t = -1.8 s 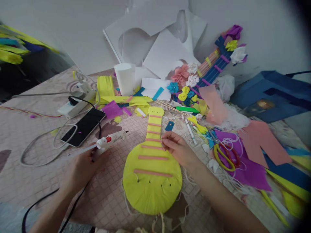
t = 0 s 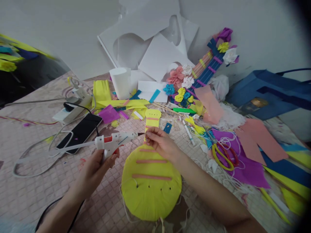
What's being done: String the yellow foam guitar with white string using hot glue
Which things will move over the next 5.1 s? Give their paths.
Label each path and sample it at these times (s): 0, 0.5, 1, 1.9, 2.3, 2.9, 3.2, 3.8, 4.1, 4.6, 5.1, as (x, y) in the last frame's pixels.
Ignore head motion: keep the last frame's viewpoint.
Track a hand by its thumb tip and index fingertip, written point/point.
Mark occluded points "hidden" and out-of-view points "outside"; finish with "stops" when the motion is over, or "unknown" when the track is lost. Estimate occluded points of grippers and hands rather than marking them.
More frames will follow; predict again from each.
white hot glue gun: (114, 141) (114, 142) (115, 140) (115, 142) (115, 142) (115, 143) (115, 143) (121, 146) (112, 140) (113, 137) (113, 137)
small wooden peg: (145, 133) (147, 130) (152, 111) (149, 112) stops
left hand: (116, 156)/(116, 154) (115, 155)/(115, 153) (114, 151)/(113, 149) (113, 150)/(113, 143) (113, 149)/(113, 143) (114, 150)/(114, 144) (114, 149)/(113, 144) (116, 151)/(115, 142) (116, 148)/(112, 144) (117, 146)/(109, 146) (117, 146)/(109, 149)
right hand: (147, 134)/(149, 133) (149, 130)/(151, 130) (153, 111)/(154, 111) (152, 113)/(150, 113) (151, 112)/(148, 115) (152, 114)/(146, 112) (158, 114)/(154, 112) (173, 139)/(171, 139) (174, 140)/(172, 140) (174, 141)/(172, 140) (174, 138)/(174, 138)

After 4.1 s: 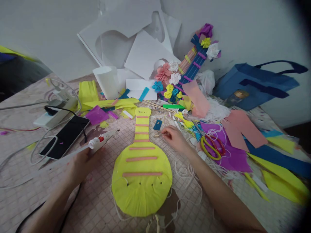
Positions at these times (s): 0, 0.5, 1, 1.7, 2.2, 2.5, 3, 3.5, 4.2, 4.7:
white hot glue gun: (101, 141) (101, 138) (101, 138) (98, 137) (99, 149) (99, 152) (105, 154) (111, 156) (114, 155) (114, 154)
small wooden peg: hidden hidden (161, 132) (160, 137) (143, 155) (143, 154) (145, 150) stops
left hand: (104, 149)/(101, 145) (105, 147)/(98, 148) (106, 147)/(97, 151) (104, 147)/(102, 140) (103, 163)/(106, 152) (103, 167)/(109, 156) unknown
right hand: (164, 136)/(162, 136) (164, 137)/(162, 136) (163, 134)/(163, 134) (161, 139)/(159, 135) (147, 162)/(144, 154) (146, 162)/(144, 153) (148, 151)/(148, 150) (148, 150)/(146, 150) (148, 147)/(149, 150) (148, 148)/(149, 150)

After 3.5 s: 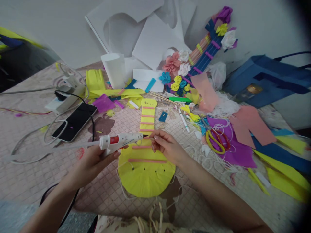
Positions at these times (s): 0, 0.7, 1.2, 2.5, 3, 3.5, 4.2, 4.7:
white hot glue gun: (118, 141) (121, 141) (121, 140) hidden hidden (113, 130) stops
small wooden peg: (150, 136) (152, 137) (152, 137) (151, 147) (145, 168) stops
left hand: (119, 153)/(123, 144) (121, 154)/(113, 162) (119, 154)/(121, 151) unknown
right hand: (154, 137)/(152, 138) (154, 135)/(155, 138) (154, 136)/(155, 138) (152, 146)/(152, 148) (150, 167)/(145, 171) (147, 168)/(144, 172) (146, 170)/(139, 176) (149, 172)/(138, 167)

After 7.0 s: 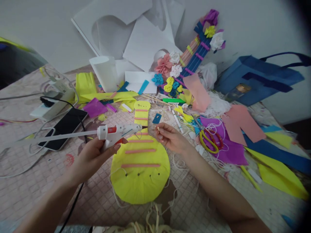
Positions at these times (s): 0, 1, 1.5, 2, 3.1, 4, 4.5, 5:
white hot glue gun: (117, 133) (120, 135) hidden hidden (105, 130) (106, 132) (104, 130) (108, 129)
small wooden peg: (157, 128) (153, 134) (153, 133) (153, 134) (151, 175) stops
left hand: (120, 145)/(123, 141) (122, 150)/(107, 160) unknown
right hand: (159, 131)/(158, 128) (155, 133)/(156, 133) (154, 133)/(155, 134) (155, 134)/(156, 134) (153, 176)/(152, 179) (153, 181)/(147, 177) (167, 135)/(164, 136) (158, 127)/(156, 129)

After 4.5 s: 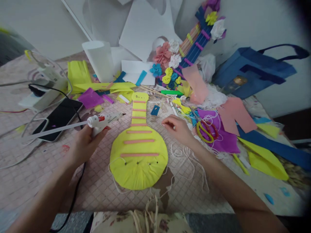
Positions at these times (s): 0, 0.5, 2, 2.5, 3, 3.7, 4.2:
white hot glue gun: (101, 121) (106, 120) hidden (109, 123) (103, 124) stops
small wooden peg: hidden (154, 115) (150, 123) (154, 126) (161, 160) (159, 162) (157, 162)
right hand: (165, 125)/(163, 127) (156, 119)/(154, 120) (152, 122)/(152, 122) (157, 126)/(156, 126) (163, 160)/(162, 162) (161, 162)/(160, 165) (160, 165)/(160, 168)

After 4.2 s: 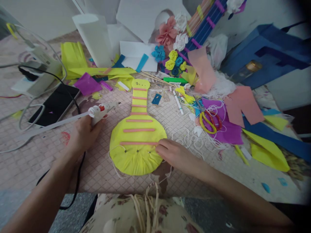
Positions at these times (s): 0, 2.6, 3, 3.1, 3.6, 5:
white hot glue gun: (101, 111) hidden (101, 113) (101, 113) (96, 108) (110, 94)
right hand: (159, 153)/(159, 156) (150, 153)/(150, 153) (147, 155)/(149, 154) (149, 154)/(149, 149) (173, 105)/(172, 107) (161, 105)/(160, 106)

